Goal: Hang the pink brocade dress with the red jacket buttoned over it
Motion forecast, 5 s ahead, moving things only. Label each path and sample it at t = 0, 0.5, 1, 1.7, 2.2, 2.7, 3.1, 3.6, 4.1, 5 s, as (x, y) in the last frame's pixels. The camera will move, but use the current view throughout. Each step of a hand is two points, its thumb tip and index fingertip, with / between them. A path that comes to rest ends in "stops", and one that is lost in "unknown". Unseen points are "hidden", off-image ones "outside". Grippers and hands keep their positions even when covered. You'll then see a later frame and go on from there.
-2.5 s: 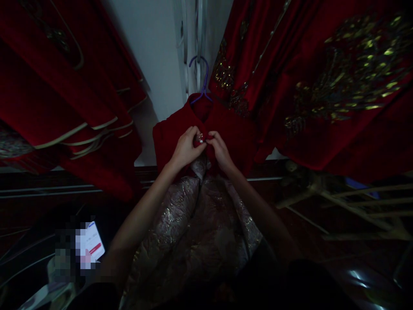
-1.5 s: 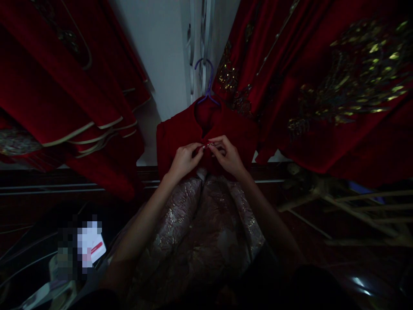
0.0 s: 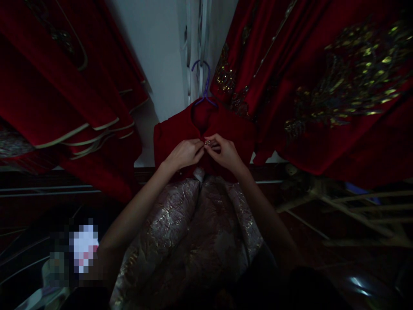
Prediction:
red jacket: (205, 136) (205, 141) (205, 144) (204, 146) (203, 147) (203, 144) stops
left hand: (204, 150)/(203, 152) (198, 156)/(197, 161) (192, 160)/(202, 158) (202, 169)/(206, 171) (179, 159)/(174, 154) (183, 162)/(181, 156) (185, 161)/(181, 156) (179, 160)/(178, 157) (195, 171)/(193, 168) (194, 161)/(195, 164)
right hand: (208, 149)/(206, 143) (207, 166)/(210, 151) (223, 163)/(219, 153) (203, 179)/(206, 171) (206, 174)/(206, 169) (194, 163)/(192, 158) (186, 156)/(184, 155) (183, 156)/(180, 154) (219, 172)/(213, 168) (236, 162)/(242, 169)

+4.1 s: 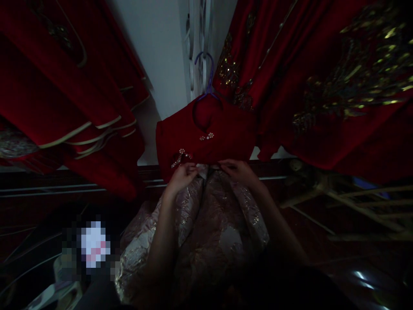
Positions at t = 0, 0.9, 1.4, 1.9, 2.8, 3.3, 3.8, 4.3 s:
left hand: (198, 168)/(197, 165) (198, 157)/(198, 160) (212, 169)/(209, 167) (211, 169)/(206, 173) (182, 172)/(182, 166) (183, 168)/(187, 164) stops
right hand: (223, 168)/(217, 164) (241, 158)/(247, 164) (225, 164)/(225, 167) (218, 166)/(217, 153) (212, 177)/(212, 176) (203, 179)/(206, 176) (202, 181)/(206, 179) (191, 168)/(196, 166)

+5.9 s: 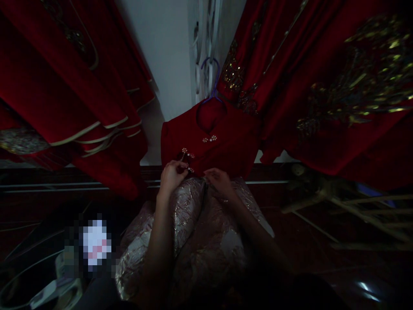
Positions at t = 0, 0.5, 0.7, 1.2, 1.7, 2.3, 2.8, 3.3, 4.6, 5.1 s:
red jacket: (210, 143) (210, 141) (210, 141) (209, 141) (209, 141) (209, 142) (209, 141) (215, 141) (211, 141) (211, 124)
left hand: (186, 170)/(187, 166) (191, 170)/(188, 167) (191, 170)/(189, 168) (195, 174)/(193, 172) (197, 161)/(196, 163) (192, 157)/(191, 157) (196, 146)/(200, 148) (215, 140)/(213, 138) (211, 145)/(210, 142) unknown
right hand: (204, 170)/(203, 170) (202, 174)/(200, 171) (201, 175)/(199, 170) (199, 178)/(199, 170) (205, 177)/(209, 175) (206, 177)/(212, 179) (214, 181)/(218, 181) (238, 175)/(243, 176) (199, 121)/(215, 113) (221, 139)/(237, 127)

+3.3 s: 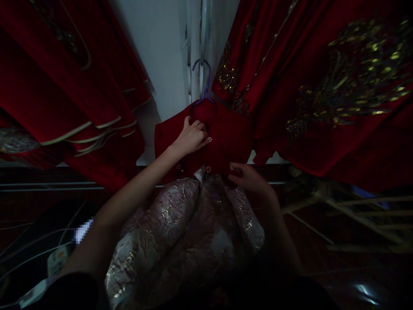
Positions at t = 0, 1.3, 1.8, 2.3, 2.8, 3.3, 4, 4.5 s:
red jacket: (208, 142) (203, 142) (202, 125) (204, 121) (198, 121) (196, 128) (171, 154) (171, 154)
pink brocade dress: (195, 228) (195, 228) (195, 228) (195, 228) (195, 228) (195, 228) (188, 210) (195, 213)
right hand: (229, 177)/(234, 177) (191, 123)/(208, 115) (213, 140)/(229, 129) (232, 130)/(237, 121) (233, 125)/(231, 122) (243, 112)/(239, 123) (245, 123)/(245, 125) (247, 149)/(244, 152)

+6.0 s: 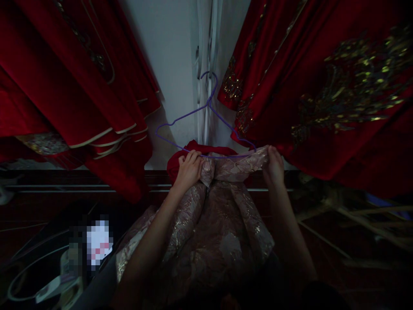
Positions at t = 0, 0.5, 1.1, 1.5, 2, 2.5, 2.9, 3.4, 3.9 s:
red jacket: (186, 153) (186, 153) (186, 153) (186, 153) (186, 153) (186, 153) (183, 166) (180, 167) (177, 161)
pink brocade dress: (206, 220) (206, 218) (205, 214) (205, 213) stops
left hand: (202, 161)/(204, 160) (217, 164)/(217, 165) (166, 142)/(165, 142) (156, 144)/(156, 145) (159, 138)/(158, 140) (173, 121)/(172, 125) (184, 152)/(183, 149) (180, 160)/(179, 156) (173, 142)/(173, 146)
right hand: (270, 146)/(268, 148) (236, 123)/(233, 128) (245, 120)/(243, 122) (246, 120)/(243, 122) (246, 120)/(242, 122) (242, 123)/(239, 127) stops

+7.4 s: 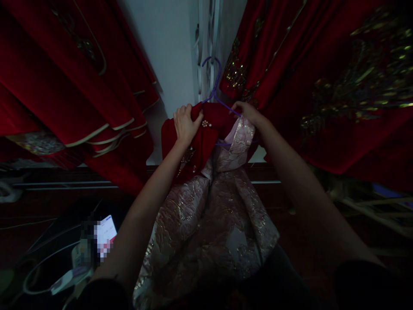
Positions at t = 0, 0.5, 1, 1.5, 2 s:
red jacket: (197, 142) (206, 136) (206, 133) (213, 135) (216, 136)

